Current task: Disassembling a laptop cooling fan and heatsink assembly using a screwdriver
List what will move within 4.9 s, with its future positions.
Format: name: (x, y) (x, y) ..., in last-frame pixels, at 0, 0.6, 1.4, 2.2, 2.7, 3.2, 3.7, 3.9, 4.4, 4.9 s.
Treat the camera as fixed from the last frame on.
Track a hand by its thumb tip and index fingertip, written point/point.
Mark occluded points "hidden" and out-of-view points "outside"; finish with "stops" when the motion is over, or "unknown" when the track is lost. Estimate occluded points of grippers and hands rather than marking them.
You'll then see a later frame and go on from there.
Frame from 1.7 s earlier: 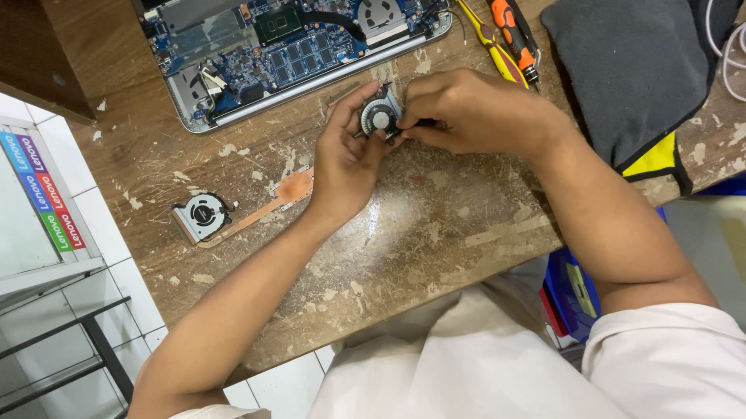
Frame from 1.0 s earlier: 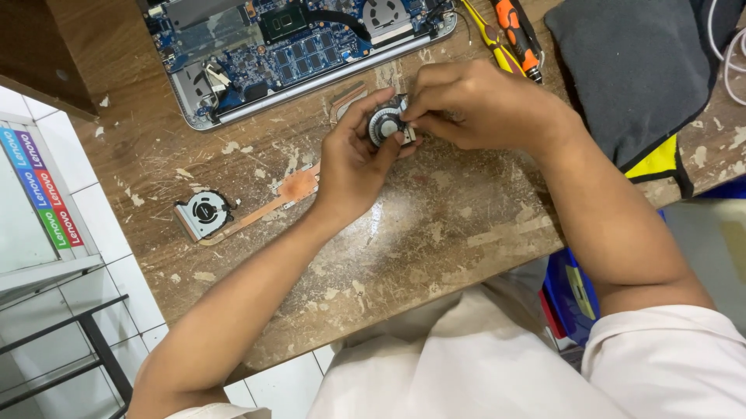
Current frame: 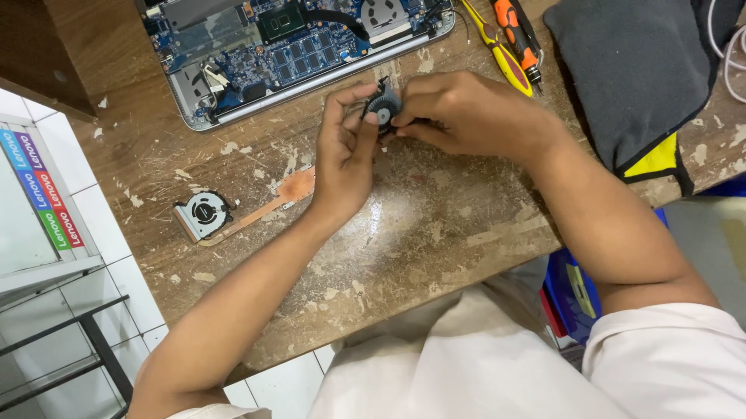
small blower fan with exposed blades: (382, 113) (391, 113) (390, 121) (381, 121) (375, 120) (389, 118) (389, 121) (390, 121) (390, 121) (396, 122)
small black brush: (417, 122) (426, 92) (416, 91) (416, 96) (414, 101) (418, 90) (425, 105) (429, 109) (430, 108) (415, 92)
left hand: (373, 114)/(375, 89) (391, 127)/(367, 100) (402, 136)/(385, 90) (378, 115)/(375, 94) (372, 108)/(362, 97) (383, 122)/(388, 93) (381, 119)/(390, 105) (383, 119)/(392, 108) (383, 118)/(391, 108) (393, 135)/(395, 95)
right hand: (403, 132)/(395, 128) (410, 105)/(412, 95) (396, 103)/(385, 86) (394, 114)/(391, 100) (394, 118)/(393, 103) (399, 104)/(400, 91) (404, 115)/(413, 109) (408, 116)/(415, 112) (410, 116)/(416, 112) (402, 103)/(393, 91)

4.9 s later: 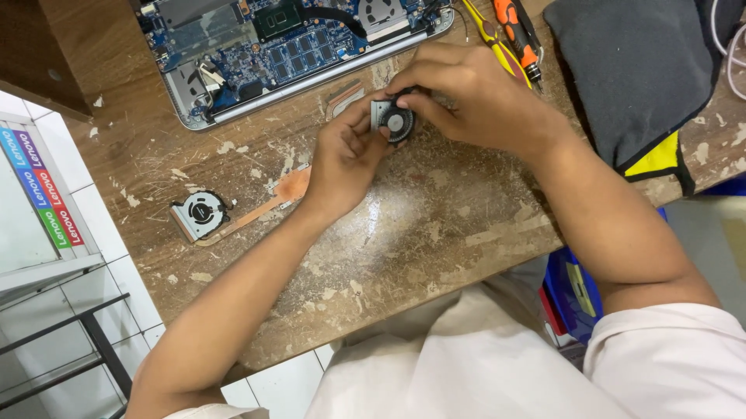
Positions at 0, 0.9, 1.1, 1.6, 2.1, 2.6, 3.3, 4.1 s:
small black brush: (413, 91) (427, 104) (427, 108) (419, 101) (419, 100) (419, 119) (418, 98) (427, 65)
left hand: (391, 134)/(393, 94) (377, 116)/(382, 109) (376, 114)/(379, 115) (380, 121)/(377, 105) (377, 124)/(383, 93) (372, 115)/(380, 95) (382, 133)/(386, 97) (398, 142)/(392, 97)
right hand: (400, 102)/(390, 90) (402, 111)/(406, 112) (400, 113)/(408, 118) (395, 113)/(398, 114) (398, 112)/(403, 111) (394, 135)/(407, 134) (399, 110)/(400, 104) (411, 64)/(412, 60)

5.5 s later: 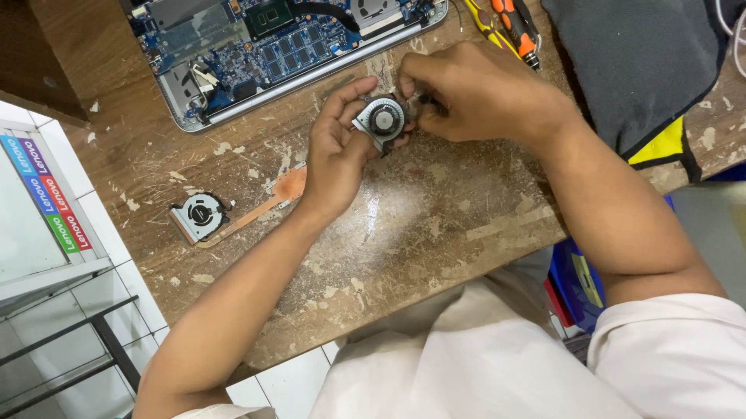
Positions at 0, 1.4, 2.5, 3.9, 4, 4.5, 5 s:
small blower fan with exposed blades: (382, 120) (374, 115) (380, 114) (391, 132) (397, 126) (407, 121) (426, 132)
small black brush: (424, 99) (414, 123) (414, 118) (420, 131) (424, 124) (426, 114) (452, 134)
left hand: (369, 141)/(370, 86) (390, 144)/(369, 77) (395, 148)/(377, 84) (376, 183)/(336, 85) (360, 162)/(325, 83) (344, 149)/(321, 153) (336, 172)/(331, 164)
right hand: (432, 108)/(412, 92) (411, 140)/(365, 101) (408, 135)/(441, 119) (412, 163)/(375, 119) (415, 163)/(387, 109) (420, 157)/(394, 100) (437, 172)/(426, 120)

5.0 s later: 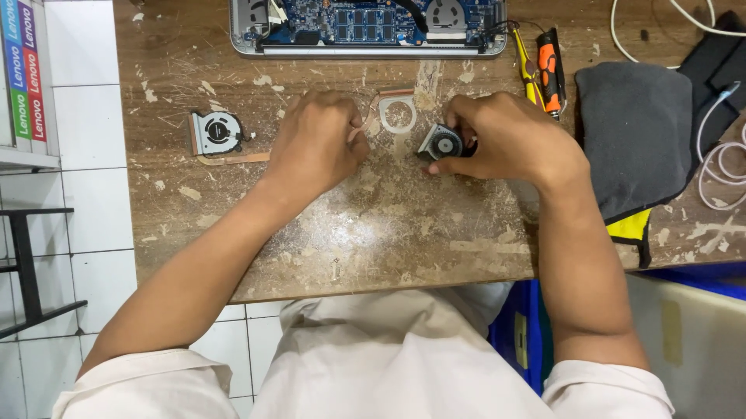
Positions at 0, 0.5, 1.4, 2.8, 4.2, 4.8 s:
small blower fan with exposed blades: (443, 144) (447, 126) (438, 108) stops
copper heatsink assembly with attached fan: (303, 151) (305, 167) (324, 191) stops
small black brush: (470, 149) (463, 164) (464, 151) (424, 137) hidden hidden
left hand: (355, 144)/(354, 135) (373, 154)/(362, 134) (376, 150)/(380, 131) (378, 130)/(386, 130) (369, 130)/(392, 118) (371, 131)/(390, 119)
right hand: (446, 176)/(452, 130) (448, 153)/(464, 107) (469, 159)/(461, 150) (424, 125)/(423, 124) (410, 132)/(409, 128) (381, 140)/(375, 137)

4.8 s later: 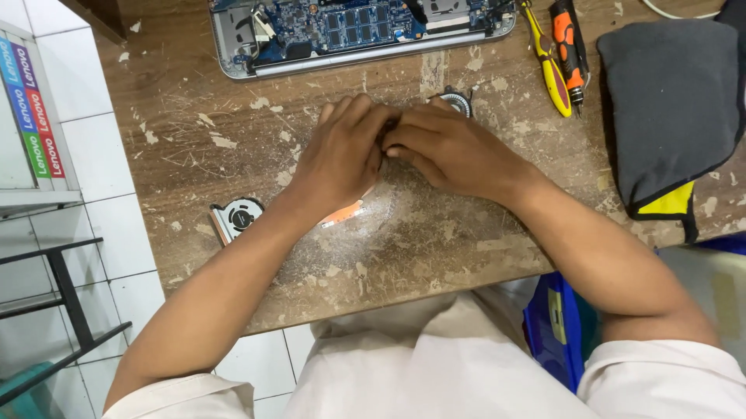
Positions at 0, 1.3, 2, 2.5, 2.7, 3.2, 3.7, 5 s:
small black brush: hidden (399, 125) (429, 124) (440, 135) (442, 136) (444, 134) (439, 137) hidden
left hand: (378, 139)/(397, 124) (388, 148)/(395, 128) (384, 153)/(396, 116) (388, 152)/(397, 116) (386, 152)/(396, 116) (388, 152)/(396, 114) (387, 153)/(396, 115) (378, 137)/(397, 113)
right hand: (390, 150)/(384, 148) (408, 146)/(406, 143) (428, 110)/(417, 110) (429, 122)/(423, 115) (431, 129)/(423, 120) (430, 110)/(426, 106) (427, 123)/(425, 116) (408, 152)/(403, 150)

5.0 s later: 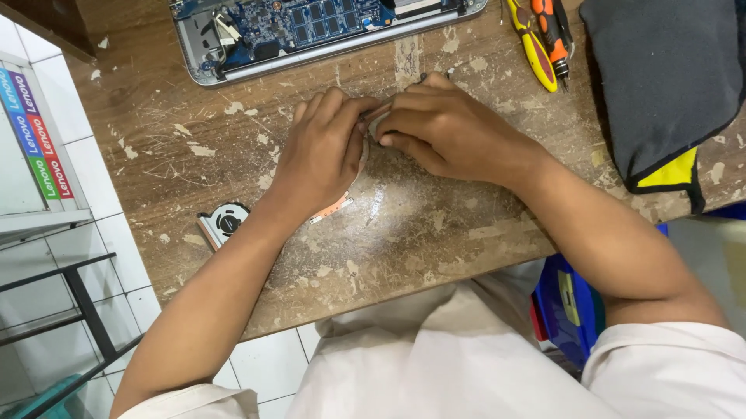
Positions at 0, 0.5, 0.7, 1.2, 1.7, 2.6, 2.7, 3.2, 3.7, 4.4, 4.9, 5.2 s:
small black brush: hidden hidden (413, 139) hidden hidden hidden hidden (389, 106) hidden hidden hidden hidden
right hand: (386, 144)/(381, 141) (388, 152)/(385, 150) (410, 138)/(412, 134) (392, 110)/(389, 104) (403, 129)/(390, 110) (384, 138)/(385, 133) (387, 130)/(379, 123) (394, 104)/(395, 98) (395, 103)/(398, 98) (399, 109)/(399, 106) (383, 133)/(383, 129) (382, 134)/(385, 128)

